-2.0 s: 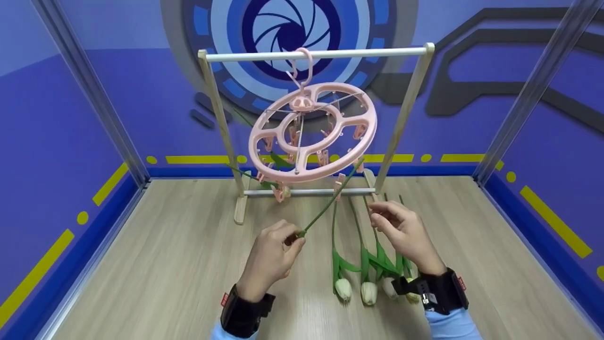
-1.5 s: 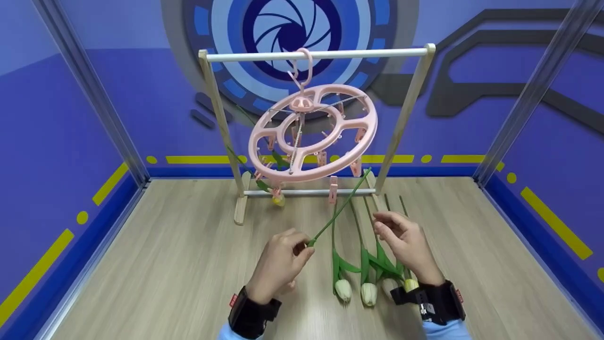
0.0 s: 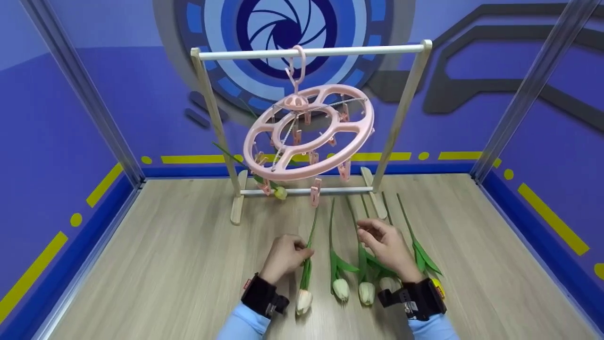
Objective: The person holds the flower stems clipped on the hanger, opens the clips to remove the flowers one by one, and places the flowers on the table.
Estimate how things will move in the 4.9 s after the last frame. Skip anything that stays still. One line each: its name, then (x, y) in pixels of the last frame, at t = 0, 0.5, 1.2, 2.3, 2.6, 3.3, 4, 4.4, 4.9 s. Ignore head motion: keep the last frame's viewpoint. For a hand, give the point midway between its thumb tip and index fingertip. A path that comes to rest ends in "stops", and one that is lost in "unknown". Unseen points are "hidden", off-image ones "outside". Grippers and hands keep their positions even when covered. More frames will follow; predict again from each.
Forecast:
pale yellow tulip: (251, 171) (251, 171) (251, 171) (251, 171) (251, 171) (251, 171) (254, 175) (254, 177) (251, 193)
left hand: (315, 255) (316, 254) (314, 254) (306, 262) (310, 261) (261, 199) (265, 183) (274, 188) (301, 196)
right hand: (361, 231) (359, 231) (359, 233) (359, 233) (359, 233) (349, 230) (338, 210) (327, 212) (327, 189)

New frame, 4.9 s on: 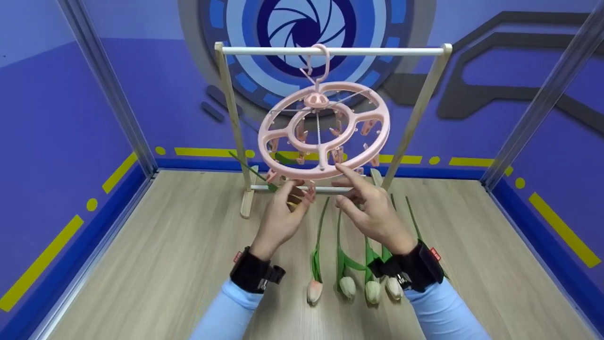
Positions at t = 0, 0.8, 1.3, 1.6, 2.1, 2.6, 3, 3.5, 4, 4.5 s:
pale yellow tulip: (272, 183) (292, 190) (289, 195) (291, 197) (294, 205) (293, 209) (293, 211) (288, 210) stops
left hand: (314, 192) (292, 197) (299, 200) (299, 205) (300, 213) (301, 216) (302, 217) (299, 216) (296, 219) (294, 220)
right hand: (340, 186) (354, 179) (364, 179) (367, 178) (346, 200) (313, 198) (304, 189) (308, 194) stops

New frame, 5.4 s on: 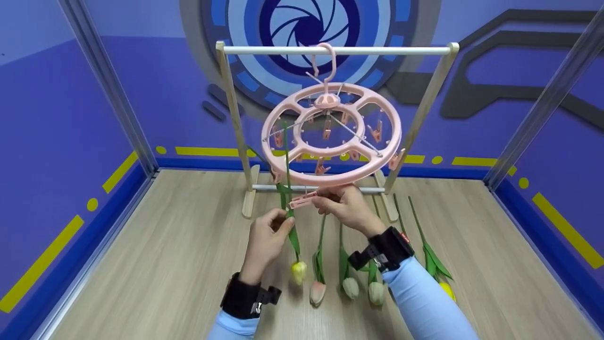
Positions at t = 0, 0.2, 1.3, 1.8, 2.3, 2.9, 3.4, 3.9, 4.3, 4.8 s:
pale yellow tulip: (290, 214) (290, 215) (288, 215) (287, 215) (287, 216) (286, 221) (288, 228) (290, 233) (293, 238) (294, 236)
left hand: (297, 222) (297, 222) (295, 221) (294, 223) (294, 224) (291, 229) (293, 237) (294, 241) stops
right hand: (317, 204) (318, 204) (319, 204) (320, 202) (321, 201) (342, 208) (371, 213) (385, 226) (383, 230) (376, 233)

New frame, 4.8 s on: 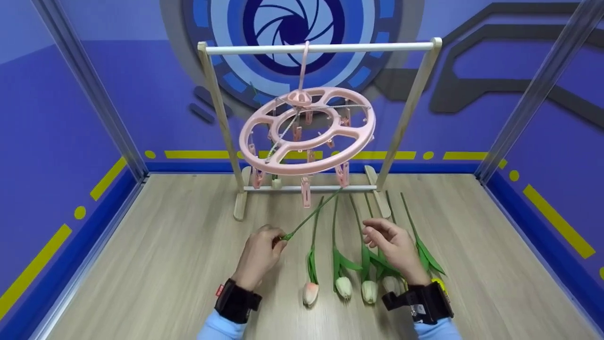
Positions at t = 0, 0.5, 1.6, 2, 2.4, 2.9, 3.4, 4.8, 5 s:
pale yellow tulip: (286, 237) (286, 234) (289, 248) (288, 247) (287, 248) stops
pale pink tulip: (274, 151) (274, 151) (274, 151) (274, 151) (274, 151) (274, 151) (274, 151) (257, 167) (263, 174)
left hand: (290, 243) (288, 240) (292, 247) (285, 251) (285, 250) (280, 248) (273, 218) (267, 164) (271, 170)
right hand: (368, 230) (361, 232) (344, 242) (343, 243) (342, 244) (342, 245) (345, 232) (353, 180) (361, 177)

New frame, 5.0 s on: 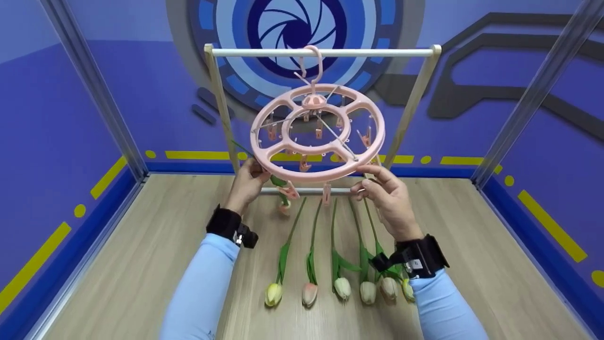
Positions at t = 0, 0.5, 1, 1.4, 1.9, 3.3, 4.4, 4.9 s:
pale pink tulip: (268, 174) (272, 189) (275, 202) (280, 207) (290, 209) (295, 219) (287, 215) (286, 216)
left hand: (272, 171) (278, 185) (284, 199) (289, 205) (300, 205) (304, 226) (293, 222) (291, 221)
right hand: (362, 178) (367, 183) (349, 198) (323, 203) (303, 193) (310, 193) (309, 197) (310, 198)

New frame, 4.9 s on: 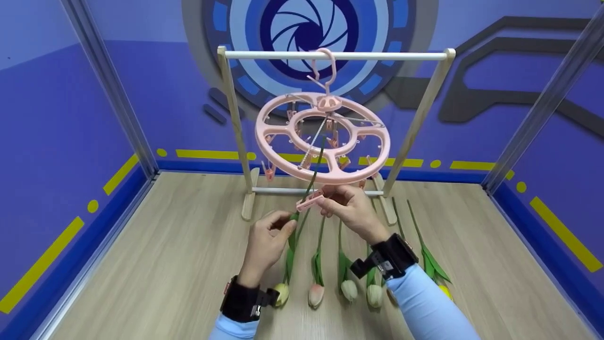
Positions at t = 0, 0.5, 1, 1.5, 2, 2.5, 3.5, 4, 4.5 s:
pale pink tulip: (296, 216) (296, 216) (296, 217) (296, 217) (294, 216) (292, 217) (290, 216) (287, 216) (279, 218)
left hand: (300, 222) (300, 223) (300, 224) (299, 223) (298, 223) (298, 223) (295, 222) (293, 222) (285, 223)
right hand: (319, 200) (320, 201) (321, 201) (322, 200) (322, 200) (325, 201) (323, 195) (328, 197) (338, 198)

